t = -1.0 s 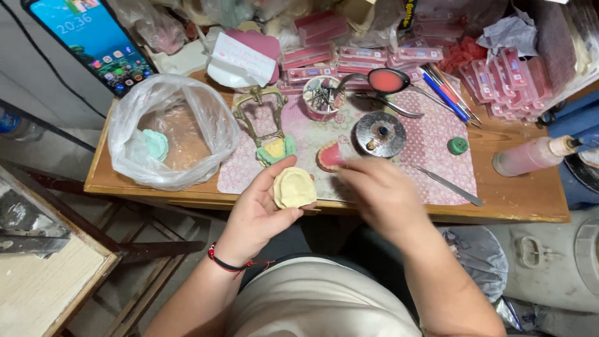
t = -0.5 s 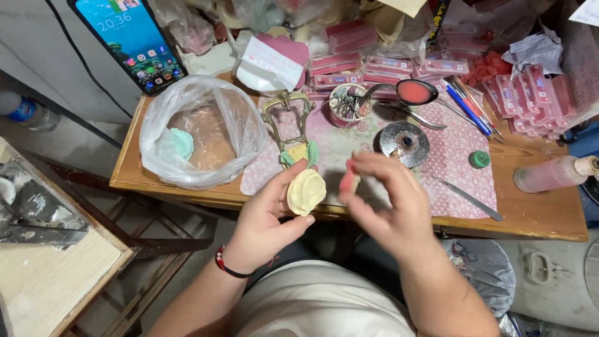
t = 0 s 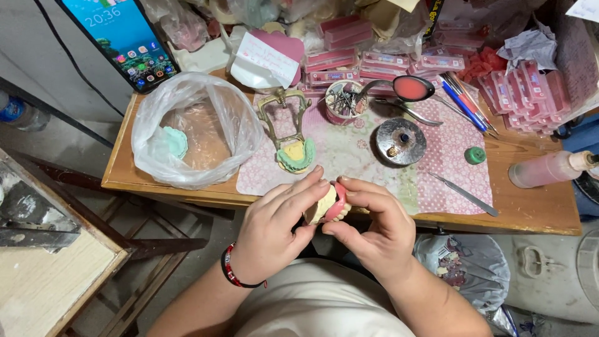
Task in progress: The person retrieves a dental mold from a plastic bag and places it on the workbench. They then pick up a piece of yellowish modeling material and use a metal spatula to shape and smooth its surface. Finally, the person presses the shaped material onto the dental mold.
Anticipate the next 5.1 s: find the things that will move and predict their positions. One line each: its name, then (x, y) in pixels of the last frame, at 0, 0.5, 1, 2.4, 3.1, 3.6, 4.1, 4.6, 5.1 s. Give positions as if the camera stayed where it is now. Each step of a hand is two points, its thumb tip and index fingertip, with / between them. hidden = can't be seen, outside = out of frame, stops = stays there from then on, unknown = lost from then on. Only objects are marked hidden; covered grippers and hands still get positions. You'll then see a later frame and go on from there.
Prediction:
pale yellow plaster dental cast: (320, 205) (336, 208) (332, 217) (333, 215) (339, 203) (341, 204) (343, 212) (347, 221) (344, 221)
pink wax denture with teeth: (339, 204) (346, 208) (354, 217) (339, 234) (337, 224) (322, 210) (315, 210) (329, 225) (331, 229)
left hand: (307, 214)/(326, 186) (316, 213)/(341, 194) (332, 245)/(337, 206) (327, 234)/(337, 210) (331, 216)/(337, 199) (334, 208)/(334, 195) (345, 220)/(337, 196) (337, 215)/(338, 208) (331, 216)/(334, 212)
right hand: (326, 231)/(351, 197) (329, 235)/(357, 206) (340, 246)/(366, 218) (355, 235)/(359, 197) (346, 231)/(351, 205) (341, 222)/(382, 169) (346, 230)/(355, 203) (345, 239)/(347, 208) (339, 243)/(346, 214)

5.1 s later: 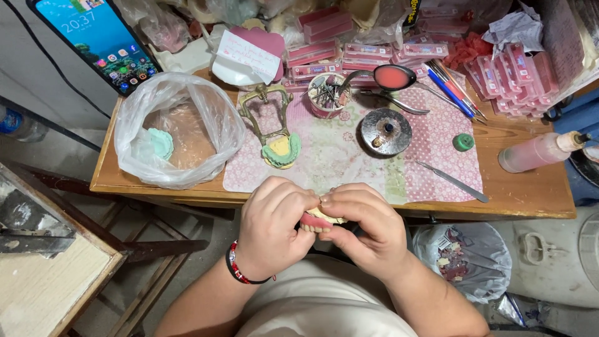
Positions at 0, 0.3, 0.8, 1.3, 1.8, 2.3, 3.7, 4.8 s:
pale yellow plaster dental cast: (325, 214) (323, 215) (327, 205) (332, 208) (337, 215) (362, 208) (172, 134) (179, 131)
pink wax denture with teeth: (315, 223) (316, 224) (328, 226) (335, 229) (332, 228) (351, 209) (326, 168) (326, 168)
left hand: (312, 210)/(315, 205) (315, 213)/(317, 207) (332, 217)/(325, 200) (333, 224)/(330, 211) (320, 221)/(331, 201) (357, 241)/(349, 191) (149, 168)/(134, 125) (187, 240)/(176, 211)
right hand: (321, 236)/(327, 207) (324, 235)/(326, 210) (335, 230)/(337, 206) (345, 223)/(343, 204) (339, 232)/(343, 208) (342, 232)/(350, 186) (191, 147)/(182, 123) (324, 227)/(310, 236)

